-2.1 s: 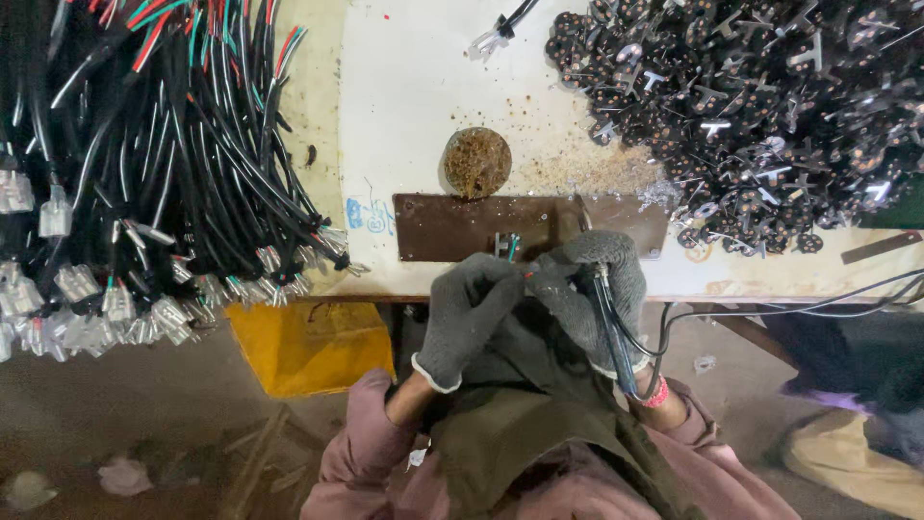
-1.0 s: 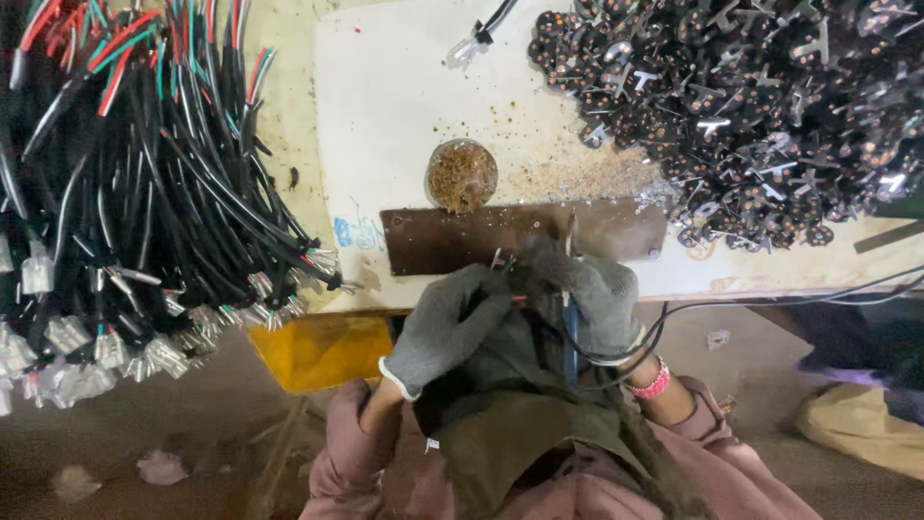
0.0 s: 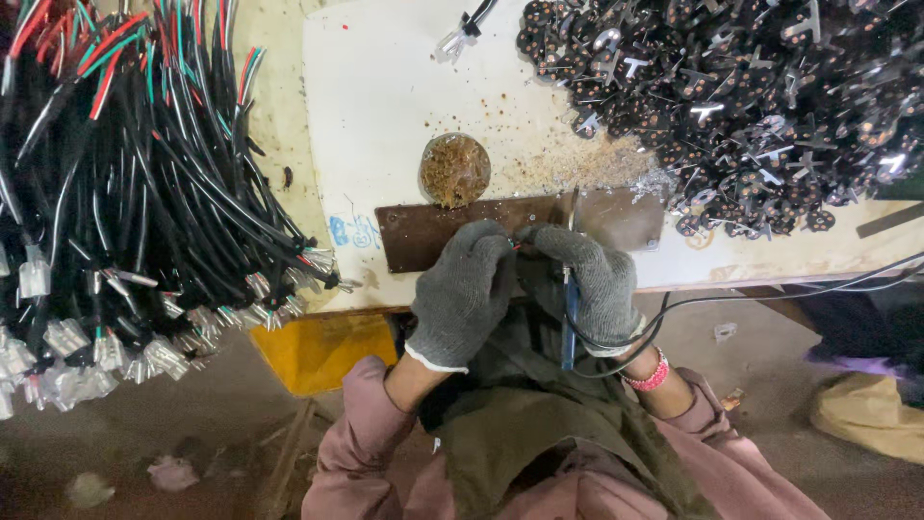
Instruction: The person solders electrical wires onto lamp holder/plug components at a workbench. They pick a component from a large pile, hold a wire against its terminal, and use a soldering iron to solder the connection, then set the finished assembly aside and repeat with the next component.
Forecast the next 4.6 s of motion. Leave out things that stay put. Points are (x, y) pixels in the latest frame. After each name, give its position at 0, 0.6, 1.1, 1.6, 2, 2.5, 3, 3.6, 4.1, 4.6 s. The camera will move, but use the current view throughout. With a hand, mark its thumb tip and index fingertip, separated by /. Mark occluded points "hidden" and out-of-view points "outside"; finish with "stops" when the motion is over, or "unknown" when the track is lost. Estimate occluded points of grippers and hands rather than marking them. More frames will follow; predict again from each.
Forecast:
blue-handled soldering iron: (570, 282) (606, 326) (584, 330) (589, 317) (598, 315) (597, 311) (596, 317) (645, 313) (602, 260) (635, 263)
black cable with round terminal plate attached: (514, 251) (517, 250) (516, 253) (519, 250) (522, 253) (522, 251) (522, 251) (472, 246) (484, 242) (481, 241)
round black terminal plate with metal T-tab: hidden hidden hidden hidden hidden hidden hidden hidden (562, 186) (567, 230)
left hand: (510, 258)/(505, 243) (514, 260)/(508, 240) (516, 273)/(515, 254) (522, 269)/(513, 242) (521, 264)/(515, 247) (522, 262)/(519, 243) (523, 267)/(515, 255) (470, 245)/(467, 247) (478, 244)/(475, 243) (471, 239)/(471, 240)
right hand: (532, 272)/(545, 242) (576, 304)/(579, 272) (558, 315)/(555, 292) (553, 301)/(561, 283) (562, 299)/(567, 279) (559, 303)/(567, 286) (564, 303)/(572, 284) (598, 258)/(597, 235) (590, 234)/(579, 206) (580, 237)/(586, 212)

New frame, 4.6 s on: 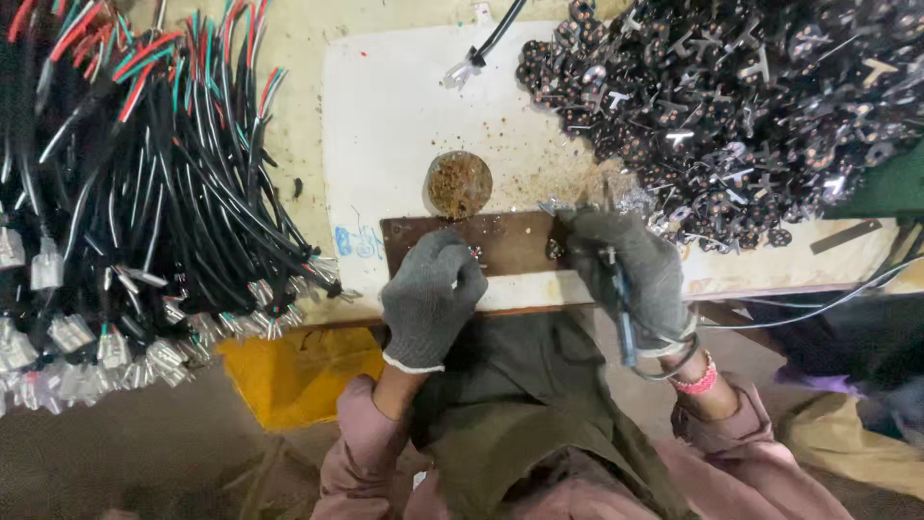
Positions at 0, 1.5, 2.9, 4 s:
blue-handled soldering iron: (618, 279) (573, 325) (555, 301) (616, 281)
black cable with round terminal plate attached: (474, 259) (489, 285) (485, 288) hidden
left hand: (464, 257)/(464, 257) (504, 292)/(497, 280) (471, 301)/(454, 280) (261, 267)/(270, 257)
right hand: (567, 255)/(572, 231) (532, 302)/(561, 295) (521, 272)/(540, 253) (578, 268)/(596, 251)

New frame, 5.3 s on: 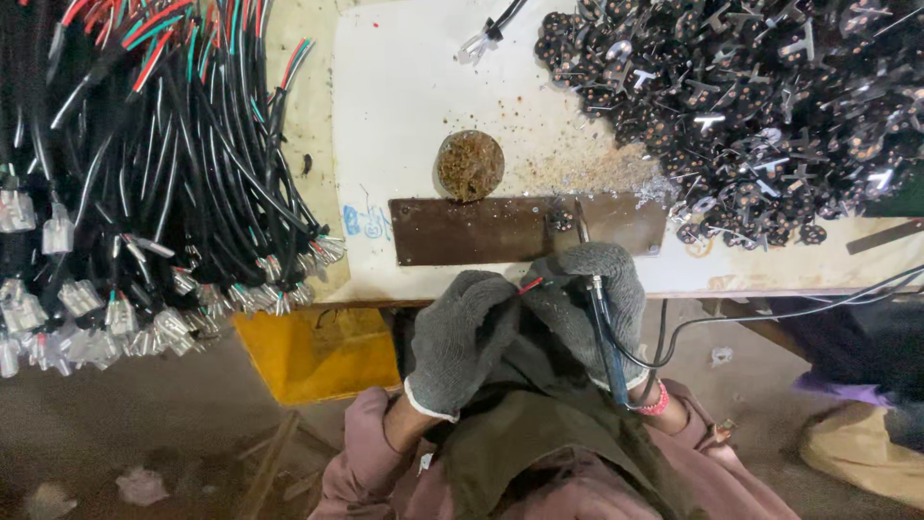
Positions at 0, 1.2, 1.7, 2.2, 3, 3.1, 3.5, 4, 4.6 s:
blue-handled soldering iron: (599, 300) (577, 324) (607, 294) (611, 298) (633, 314) (617, 331) (603, 331) stops
round black terminal plate with metal T-tab: (560, 220) (560, 220) (560, 220) (560, 220) (531, 240) stops
black cable with red and green leads: (513, 295) (499, 291) (505, 298) (494, 276) (506, 263) (506, 264) (508, 264) stops
left hand: (511, 312)/(506, 291) (497, 300)/(497, 288) (515, 305)/(515, 290) (498, 277)/(492, 272) (522, 269)/(516, 259) (523, 270)/(519, 252) (523, 270)/(518, 251) (528, 258)/(517, 260) (531, 268)/(521, 262)
right hand: (536, 292)/(570, 264) (518, 321)/(531, 288) (542, 295)/(573, 243) (556, 278)/(591, 243) (581, 288)/(592, 269) (589, 300)/(589, 285) (571, 308)/(574, 292) (558, 316)/(566, 294) (570, 306)/(577, 288)

